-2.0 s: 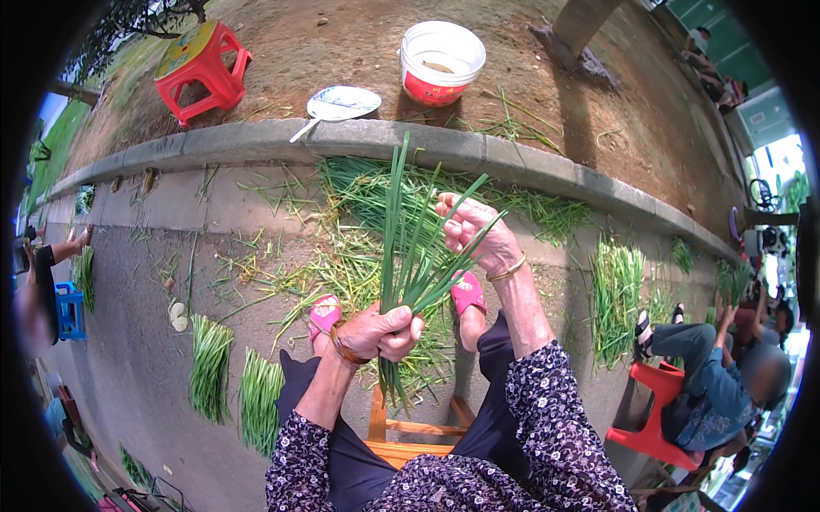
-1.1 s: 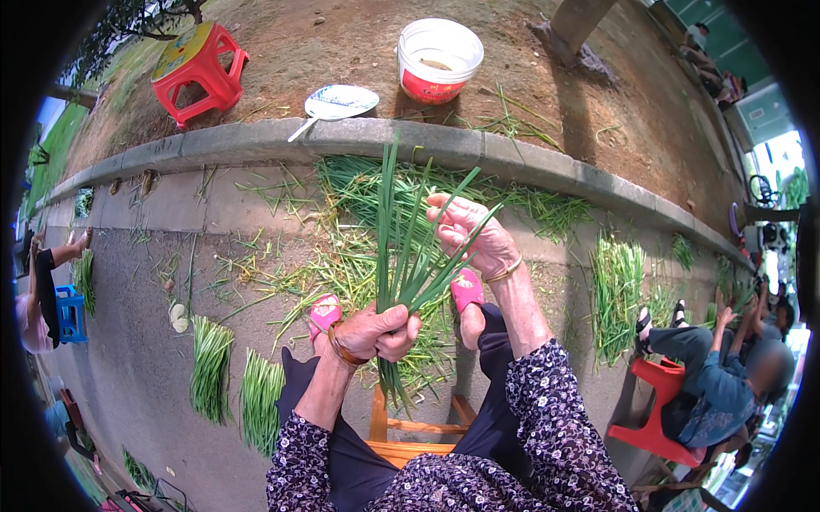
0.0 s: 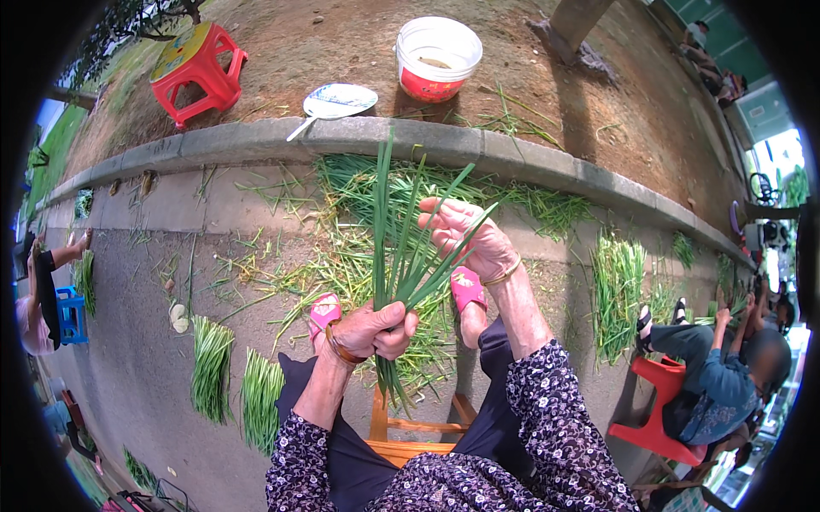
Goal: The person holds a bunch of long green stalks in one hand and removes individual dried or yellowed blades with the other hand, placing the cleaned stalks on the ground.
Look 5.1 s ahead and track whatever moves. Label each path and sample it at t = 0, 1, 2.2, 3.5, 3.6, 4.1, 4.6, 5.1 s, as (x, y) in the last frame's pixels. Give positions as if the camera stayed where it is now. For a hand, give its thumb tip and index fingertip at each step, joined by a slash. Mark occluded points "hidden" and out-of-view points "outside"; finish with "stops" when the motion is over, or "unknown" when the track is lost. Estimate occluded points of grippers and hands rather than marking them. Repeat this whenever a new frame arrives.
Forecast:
left hand: (395, 300)/(412, 330) (397, 286)/(413, 315) (378, 283)/(387, 249) (368, 276)/(374, 238) (367, 277)/(374, 238) (366, 278)/(379, 238) (366, 280)/(377, 239) (391, 288)/(404, 258)
right hand: (449, 205)/(427, 205) (459, 195)/(448, 199) (488, 193)/(480, 188) (500, 195)/(487, 189) (513, 189)/(500, 179) (480, 208)/(471, 200) (486, 200)/(476, 194) (489, 194)/(481, 190)

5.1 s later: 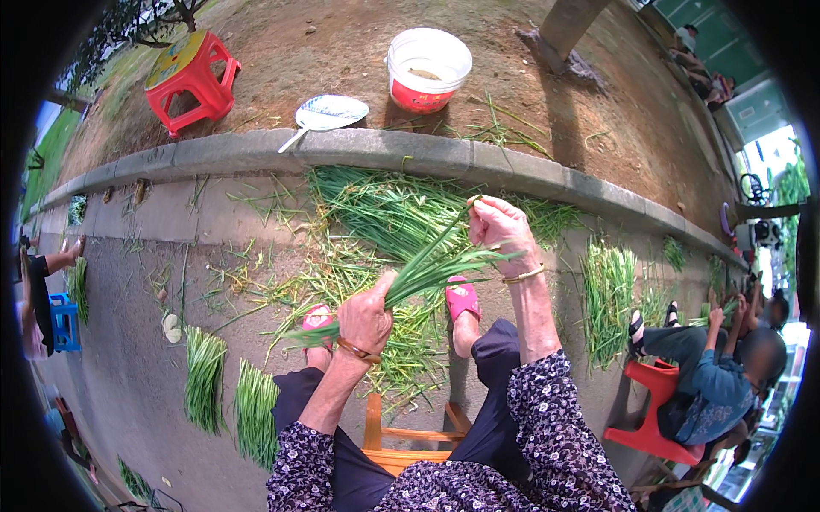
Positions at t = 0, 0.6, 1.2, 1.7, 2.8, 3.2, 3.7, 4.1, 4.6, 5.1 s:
bunch of long green stalks: (400, 287) (378, 287) (369, 290) (368, 284) (330, 303) (350, 310) (395, 270) (392, 255) (387, 255) (371, 256)
left hand: (382, 299)/(395, 269) (391, 289)/(416, 301) (375, 282)/(398, 293) (370, 280)/(393, 289) (304, 254)/(325, 246) (294, 260)/(328, 250) (372, 306)/(387, 301) (398, 317)/(404, 327) (383, 293)/(397, 296) (377, 287)/(384, 282)
right hand: (478, 204)/(470, 201) (491, 203)/(491, 202) (492, 203)/(483, 198) (466, 215)/(455, 228) (367, 354)/(359, 343) (360, 326)/(369, 345) (389, 264)/(379, 283) (383, 263)/(375, 281) (388, 266)/(377, 270) (398, 269)/(395, 274)

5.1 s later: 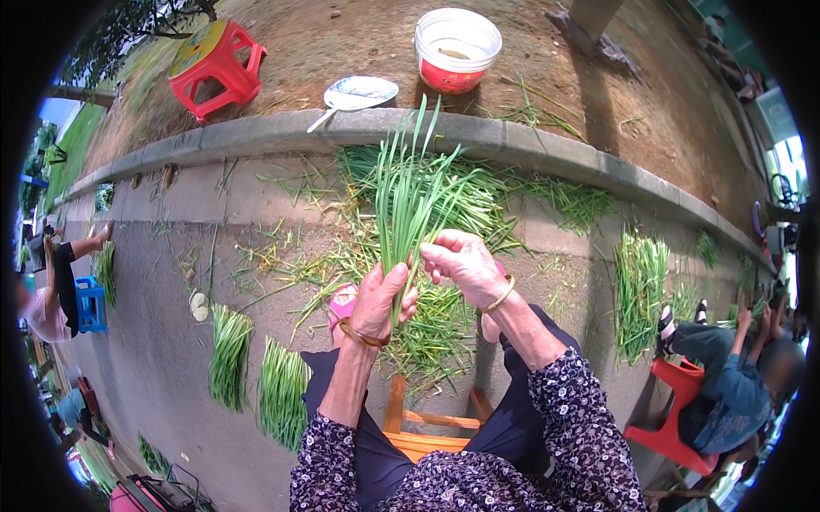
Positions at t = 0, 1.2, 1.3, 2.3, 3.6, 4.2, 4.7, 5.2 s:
bunch of long green stalks: (398, 234) (389, 233) (389, 234) (391, 244) (389, 240) (401, 248) stops
left hand: (403, 266)/(412, 261) (407, 268)/(408, 259) (408, 269)/(409, 260) (401, 264)/(411, 257) (384, 254)/(405, 258) (395, 263)/(412, 261) (404, 266)/(418, 267) (422, 280)/(418, 271)
right hand: (426, 248)/(423, 253) (424, 247)/(420, 260) (423, 246)/(421, 260) (429, 245)/(422, 243) (437, 233)/(427, 237) (442, 231)/(429, 233) (443, 228)/(429, 229) (442, 227)/(429, 226)

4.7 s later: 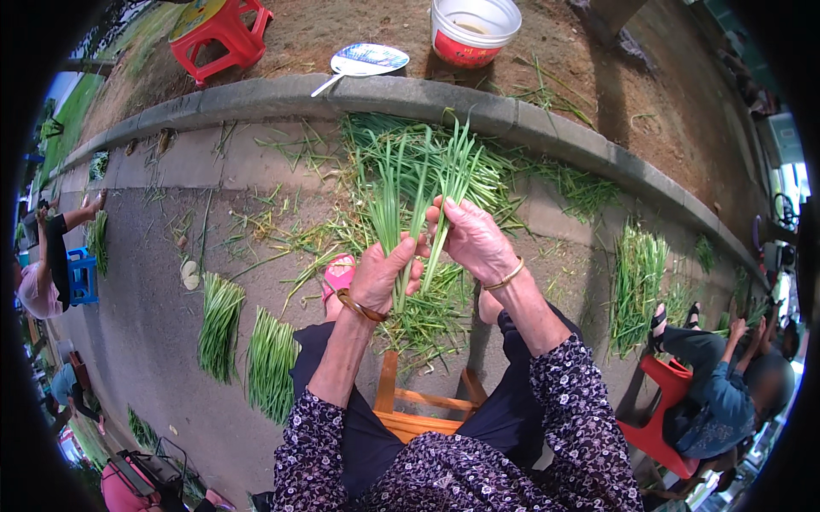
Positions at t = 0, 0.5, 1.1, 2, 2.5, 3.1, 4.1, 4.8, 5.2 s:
left hand: (410, 239)/(423, 241) (428, 255)/(423, 245) (428, 257)/(421, 247) (408, 236)/(422, 246) (420, 245)/(421, 250) (420, 242)/(419, 240) (379, 223)/(397, 226) (380, 224)/(400, 220) (380, 225)/(390, 225)
right hand: (453, 202)/(438, 202) (452, 201)/(438, 198) (452, 203)/(438, 203) (432, 218)/(426, 226) (431, 218)/(445, 228) (443, 209)/(420, 222) (408, 235)/(404, 242) (401, 247)/(399, 242) (398, 255)/(391, 251)

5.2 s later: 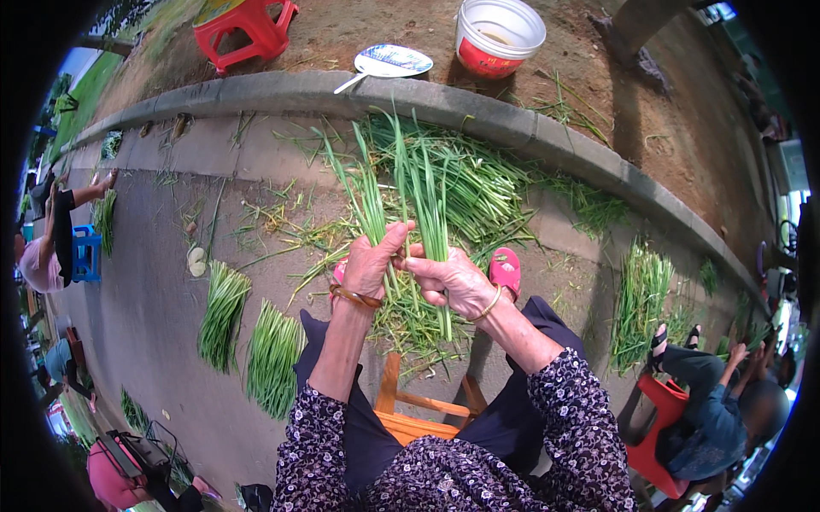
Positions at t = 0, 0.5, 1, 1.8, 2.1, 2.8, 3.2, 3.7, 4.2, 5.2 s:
bunch of long green stalks: (416, 224) (423, 223) (448, 211) (473, 213) (472, 211) (462, 222) (464, 218) (466, 220) (462, 218) (457, 220)
left hand: (399, 226)/(408, 227) (414, 238)/(421, 243) (409, 230)/(420, 244) (435, 268)/(442, 273) (429, 263)/(437, 271) (413, 239)/(414, 243) (430, 249)/(429, 255) (436, 255)/(436, 262) (426, 241)/(435, 253) (442, 268)/(434, 290)
right hand: (415, 257)/(408, 253) (427, 243)/(405, 240) (450, 220)/(435, 232) (454, 212)/(446, 220) (457, 211)/(448, 215) (464, 211)/(439, 220) (460, 209)/(434, 214) (460, 211)/(443, 215) (460, 212)/(442, 217) (452, 216)/(432, 216)

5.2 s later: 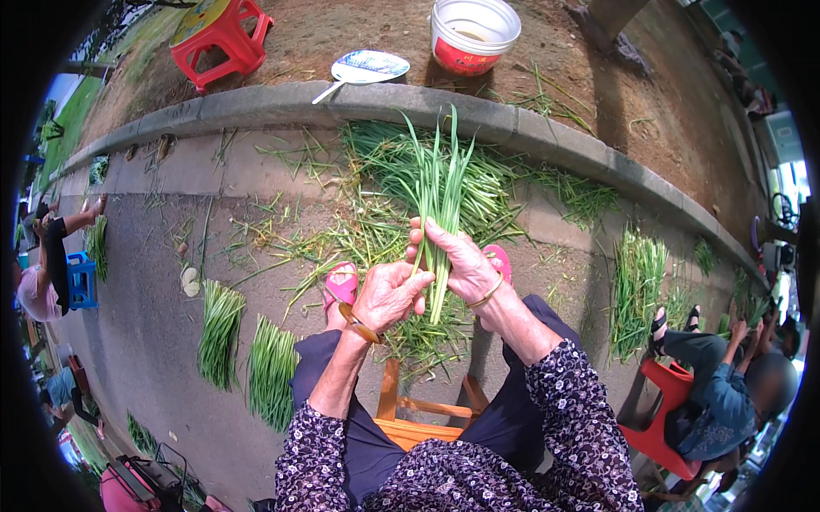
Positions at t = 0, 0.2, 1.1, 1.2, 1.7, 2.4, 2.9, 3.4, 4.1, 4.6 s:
bunch of long green stalks: (441, 224) (442, 226) (433, 227) (434, 228) (437, 221) (389, 248) (333, 233) (365, 229) (417, 230) (429, 251)
left hand: (429, 274)/(423, 296) (429, 270)/(427, 285) (431, 283)/(429, 295) (431, 287)/(429, 298) (437, 287)/(432, 282) (404, 249)/(416, 245) (347, 223)/(361, 231) (386, 233)/(396, 261) (428, 257)/(424, 287) (436, 278)/(433, 307)
right hand: (435, 221)/(415, 222) (438, 218)/(419, 220) (438, 216)/(413, 218) (439, 215)/(413, 217) (436, 219)/(417, 226) (397, 282)/(401, 294) (389, 320)/(408, 331) (396, 347)/(408, 331) (478, 199)/(467, 204) (431, 267)/(414, 250)

